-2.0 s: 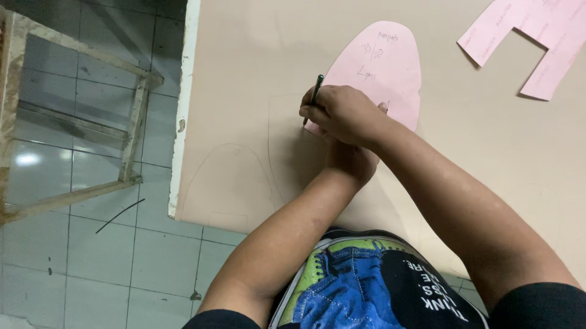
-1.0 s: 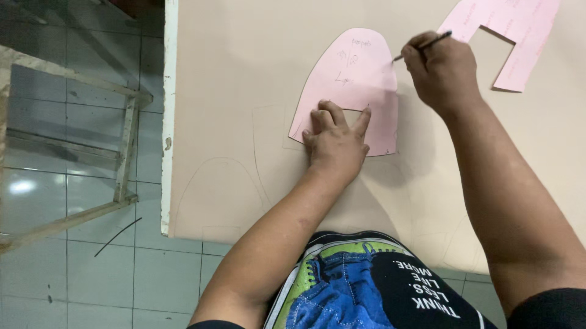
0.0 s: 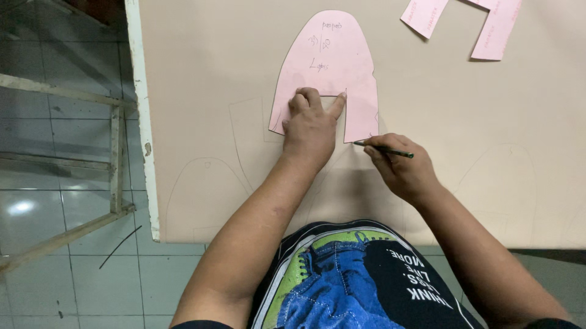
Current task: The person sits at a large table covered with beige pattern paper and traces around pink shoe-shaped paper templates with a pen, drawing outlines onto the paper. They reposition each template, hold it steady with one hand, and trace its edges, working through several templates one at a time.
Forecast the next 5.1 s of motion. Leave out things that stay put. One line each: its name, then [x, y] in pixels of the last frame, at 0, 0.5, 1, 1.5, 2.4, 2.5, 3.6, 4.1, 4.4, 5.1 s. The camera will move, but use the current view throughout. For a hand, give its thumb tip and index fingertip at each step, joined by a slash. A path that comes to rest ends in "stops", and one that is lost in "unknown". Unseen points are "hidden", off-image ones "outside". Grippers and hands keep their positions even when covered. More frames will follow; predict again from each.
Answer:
plain pink shoe template: [327, 75] [327, 75] [327, 75] [327, 75] [321, 67] [314, 71] [176, 79] [177, 99] [171, 111] [199, 112]
dark green pencil: [383, 149] [362, 101] [316, 87] [302, 139] [333, 109] [375, 74] [377, 87] [311, 220] [308, 228] [457, 80]
left hand: [326, 124]/[341, 94] [298, 119]/[298, 90] [272, 98]/[287, 72] [263, 91]/[285, 79] [287, 113]/[270, 75] [290, 123]/[255, 84] [190, 138]/[150, 129] [188, 142]/[149, 134] [188, 145]/[149, 137] [246, 161]/[212, 137]
right hand: [369, 150]/[372, 144] [347, 103]/[352, 102] [303, 88]/[307, 82] [290, 141]/[289, 135] [320, 111]/[315, 117] [364, 84]/[356, 90] [344, 85]/[340, 90] [292, 222]/[283, 212] [288, 225]/[280, 216] [439, 85]/[477, 75]

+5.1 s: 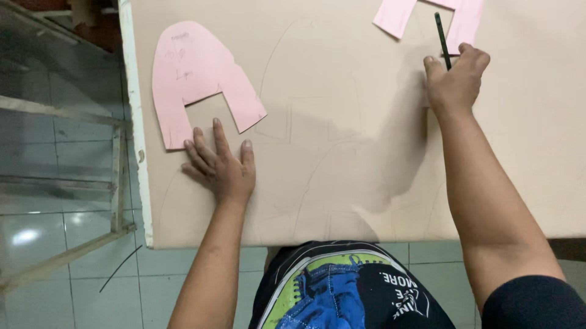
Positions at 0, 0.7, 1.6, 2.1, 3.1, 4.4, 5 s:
pink shoe template with red print: [441, 2] outside [401, 134] [402, 136] [409, 143] [413, 144] [415, 144]
dark green pencil: [445, 51] [494, 24] [442, 92] [441, 90] [445, 96] stops
left hand: [244, 145]/[210, 121] [230, 149]/[200, 128] [346, 156]/[331, 121] [344, 153]/[336, 120] [346, 159]/[337, 124] stops
right hand: [427, 57]/[463, 44] [455, 35]/[462, 32] [432, 113]/[447, 72] [423, 117]/[440, 80] [433, 123]/[445, 90] stops

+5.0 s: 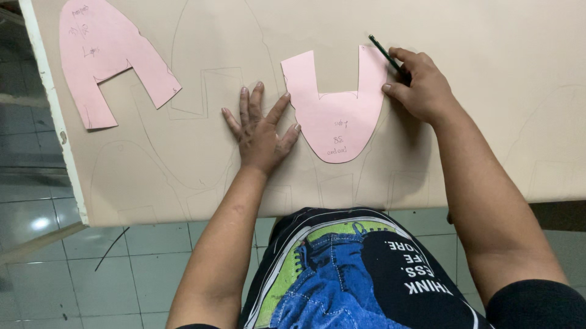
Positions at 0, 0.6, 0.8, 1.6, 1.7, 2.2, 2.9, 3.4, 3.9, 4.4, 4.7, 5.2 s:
dark green pencil: [394, 63] [395, 63] [396, 63] [389, 67] [391, 52] [318, 122] [315, 126] [311, 83] [302, 36] [334, 25] [342, 31] [381, 71]
left hand: [300, 129]/[290, 99] [296, 127]/[289, 98] [299, 129]/[289, 97] [334, 134]/[332, 119] [340, 132]/[332, 115] [352, 154]/[352, 140] [360, 147]/[364, 128] [353, 137]/[351, 115] [340, 123]/[335, 95] [333, 122]/[332, 99] [328, 124]/[323, 101] [335, 128]/[343, 97]
right hand: [386, 88]/[394, 51] [386, 89]/[394, 54] [386, 89]/[394, 54] [385, 80]/[392, 54] [385, 65]/[393, 52] [310, 131]/[316, 128] [312, 137]/[320, 133] [303, 92]/[313, 92] [292, 44]/[298, 47] [319, 31]/[324, 31] [329, 35]/[334, 37] [367, 74]/[374, 76]

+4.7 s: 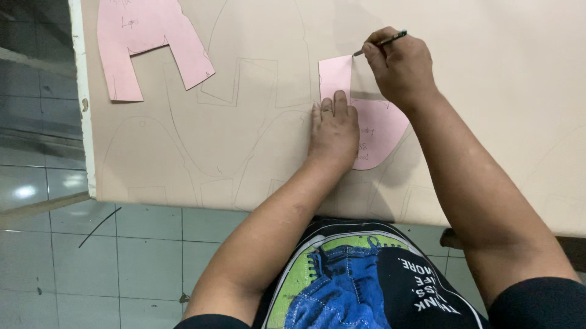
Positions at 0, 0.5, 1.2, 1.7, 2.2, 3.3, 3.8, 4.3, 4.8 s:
pink shoe template with red print: [368, 117] [368, 117] [368, 117] [368, 117] [368, 117] [360, 117] [443, 16] [403, 38] [414, 31]
dark green pencil: [380, 43] [411, 88] [429, 46] [445, 83] [380, 183] [414, 73] [538, 78] [453, 87] [449, 90]
left hand: [348, 132]/[346, 109] [354, 138]/[367, 108] [348, 137]/[373, 109] [344, 140]/[369, 108] [341, 153]/[342, 108] [325, 131]/[317, 97] [317, 131]/[307, 97] [336, 105]/[330, 82] [340, 100]/[332, 82]
right hand: [366, 45]/[370, 47] [397, 89]/[403, 92] [417, 46]/[418, 50] [428, 82]/[432, 81] [369, 181]/[374, 175] [398, 89]/[414, 74] [502, 74]/[506, 70] [434, 93]/[442, 81] [428, 101]/[439, 86]

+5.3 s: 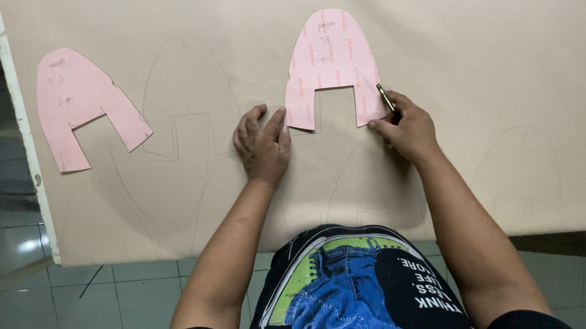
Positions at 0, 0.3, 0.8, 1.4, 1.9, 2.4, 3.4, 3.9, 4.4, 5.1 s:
left hand: [286, 132]/[283, 114] [282, 134]/[286, 116] [300, 132]/[284, 115] [302, 129]/[297, 108] [300, 128]/[296, 107] [302, 128]/[272, 93] [302, 128]/[301, 111] [301, 127]/[296, 104] [304, 127]/[283, 108] [306, 129]/[289, 110]
right hand: [371, 126]/[384, 96] [373, 125]/[386, 98] [374, 125]/[387, 99] [379, 122]/[386, 108] [381, 122]/[388, 107] stops

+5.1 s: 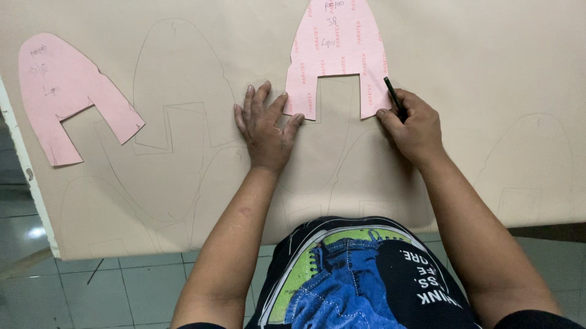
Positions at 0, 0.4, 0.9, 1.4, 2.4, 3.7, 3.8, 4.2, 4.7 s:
dark green pencil: [396, 101] [397, 100] [387, 102] [412, 60] [314, 2] [412, 116] [398, 121] [393, 111] [398, 74]
left hand: [303, 118]/[285, 99] [302, 117]/[284, 98] [304, 113]/[305, 97] [370, 111]/[335, 68] [376, 112]/[354, 57] [366, 109]/[349, 42] [363, 106]/[349, 42] [319, 78]/[339, 47] [306, 70]/[323, 46]
right hand: [380, 112]/[389, 97] [380, 112]/[389, 98] [379, 110]/[390, 96] [393, 70]/[395, 69] [299, 9]/[309, 12] [396, 114]/[400, 111] [384, 120]/[388, 116] [376, 111]/[381, 113] [381, 75]/[384, 78]

